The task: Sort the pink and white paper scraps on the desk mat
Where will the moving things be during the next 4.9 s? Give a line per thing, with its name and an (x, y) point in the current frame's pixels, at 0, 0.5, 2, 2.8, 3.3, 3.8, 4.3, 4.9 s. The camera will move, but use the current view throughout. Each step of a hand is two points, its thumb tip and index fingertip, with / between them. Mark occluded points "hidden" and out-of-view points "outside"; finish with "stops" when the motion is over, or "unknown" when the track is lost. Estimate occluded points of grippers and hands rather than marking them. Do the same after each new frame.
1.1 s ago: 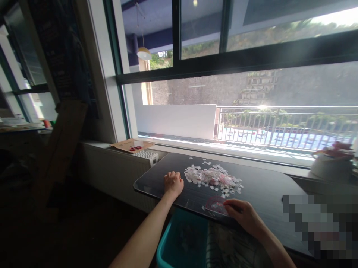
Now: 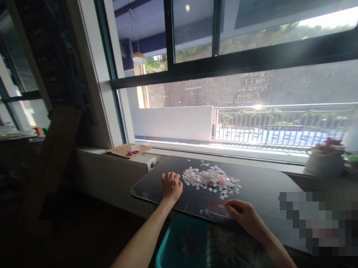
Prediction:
clear pink plastic protractor: (219, 208) (214, 213) (190, 206) (189, 180) (190, 185) (192, 188) (191, 191) (188, 199)
left hand: (179, 181)/(181, 180) (179, 189)/(180, 189) (184, 203)/(186, 202) (184, 178)/(185, 179) (184, 184)/(185, 183) (187, 186)/(189, 185) (186, 187)/(188, 187) (185, 191)/(187, 194)
right hand: (227, 206)/(225, 209) (224, 211)/(221, 215) (241, 198)/(236, 198) stops

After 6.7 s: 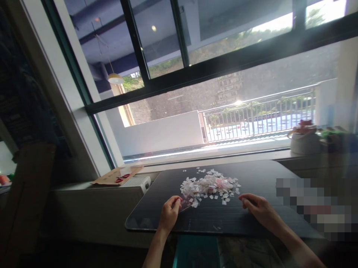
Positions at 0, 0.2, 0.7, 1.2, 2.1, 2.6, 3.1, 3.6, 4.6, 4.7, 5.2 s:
clear pink plastic protractor: (186, 203) (185, 208) (183, 209) (185, 209) (186, 209) (186, 213) (186, 221) (184, 227) (191, 206) (192, 207) (193, 210)
left hand: (180, 199)/(182, 202) (180, 202)/(182, 206) (176, 204)/(178, 207) (179, 205)/(181, 208) (180, 204)/(183, 206) (180, 206)/(183, 209) (178, 215)/(181, 217) (176, 221)/(179, 225) (183, 202)/(187, 203) (185, 203)/(188, 204) (187, 206)/(190, 208)

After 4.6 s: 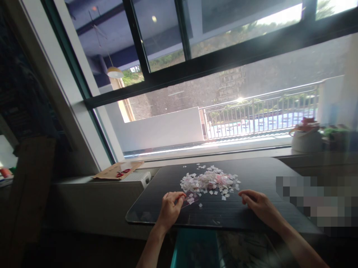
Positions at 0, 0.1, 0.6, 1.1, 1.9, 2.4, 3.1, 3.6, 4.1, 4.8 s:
clear pink plastic protractor: (191, 200) (192, 201) (193, 205) (190, 212) (188, 219) (185, 205) (198, 206) (204, 215) (219, 215) (232, 207)
white paper scrap: hidden hidden hidden hidden hidden hidden (208, 209) (219, 213) (227, 218) (228, 219)
left hand: (183, 197)/(187, 198) (185, 198)/(188, 199) (187, 200)/(190, 203) (183, 205)/(186, 209) (180, 211)/(183, 215) (178, 200)/(181, 202) (192, 201)/(195, 204) (197, 211)/(200, 212) (213, 212)/(216, 213) (178, 189)/(180, 188)
right hand: (242, 195)/(238, 196) (242, 195)/(238, 196) (243, 195)/(238, 196) (242, 195)/(238, 196) (242, 195)/(238, 196) (242, 195)/(238, 196) (242, 194)/(238, 196) (242, 194)/(238, 196) (239, 197)/(235, 197) (240, 203)/(235, 203)

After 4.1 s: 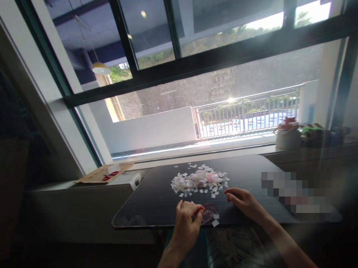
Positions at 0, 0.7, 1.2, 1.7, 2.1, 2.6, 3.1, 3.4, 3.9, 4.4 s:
clear pink plastic protractor: (208, 214) (221, 205) (224, 212) (224, 206) (226, 211) (200, 198) (219, 207) (215, 203) (221, 212) (227, 206)
white paper scrap: (216, 217) (217, 217) (216, 218) (216, 222) (224, 232) hidden hidden hidden hidden hidden
white paper scrap: (192, 204) (192, 204) (192, 204) (192, 204) (192, 204) (193, 206) (208, 217) (205, 216) (215, 230) hidden
left hand: (202, 212)/(205, 212) (168, 191)/(170, 189) (167, 194)/(169, 191) (167, 194)/(169, 192) (167, 194)/(169, 192) (167, 195)/(169, 193) (169, 195)/(171, 194) (169, 195)/(171, 194) (169, 195)/(171, 193) (196, 188)/(194, 180)
right hand: (227, 195)/(223, 195) (228, 201)/(224, 201) (230, 204)/(225, 205) (230, 200)/(226, 201) (232, 201)/(228, 204) (208, 195)/(204, 195) (226, 199)/(221, 200) (224, 201)/(219, 200) (229, 204)/(224, 205) (235, 200)/(230, 201)

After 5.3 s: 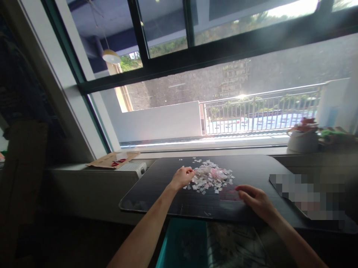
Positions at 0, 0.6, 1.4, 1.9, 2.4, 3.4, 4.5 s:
clear pink plastic protractor: (230, 194) (226, 193) (227, 200) (229, 203) (232, 206) (232, 190) (232, 197)
white paper scrap: hidden (217, 200) (220, 210) (221, 217) hidden hidden hidden
white paper scrap: hidden hidden hidden hidden hidden (221, 196) (224, 205)
left hand: (194, 172)/(194, 175) (183, 184)/(184, 182) (183, 184)/(184, 182) (183, 184)/(184, 182) (183, 184)/(184, 182) (183, 183)/(183, 180) (178, 179)/(180, 172)
right hand: (239, 191)/(234, 190) (235, 189)/(231, 188) (235, 193)/(230, 194) (235, 196)/(231, 197) (237, 197)/(232, 199) (240, 186)/(236, 185) (239, 190)/(234, 190)

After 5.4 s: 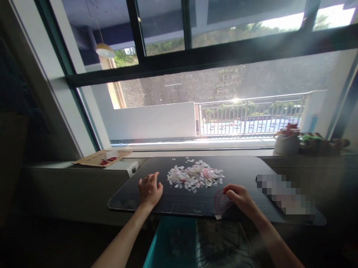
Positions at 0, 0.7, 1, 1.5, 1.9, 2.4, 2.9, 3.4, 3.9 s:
clear pink plastic protractor: (223, 202) (205, 183) (198, 187) (199, 186) (198, 190) (194, 195) (197, 194) (191, 205) (193, 195)
right hand: (228, 193)/(224, 196) (212, 184)/(209, 182) (205, 184)/(201, 183) (204, 186)/(201, 184) (204, 188)/(201, 187) (202, 193)/(199, 192) (204, 190)/(201, 190) (199, 199)/(195, 201) (200, 194)/(198, 194)

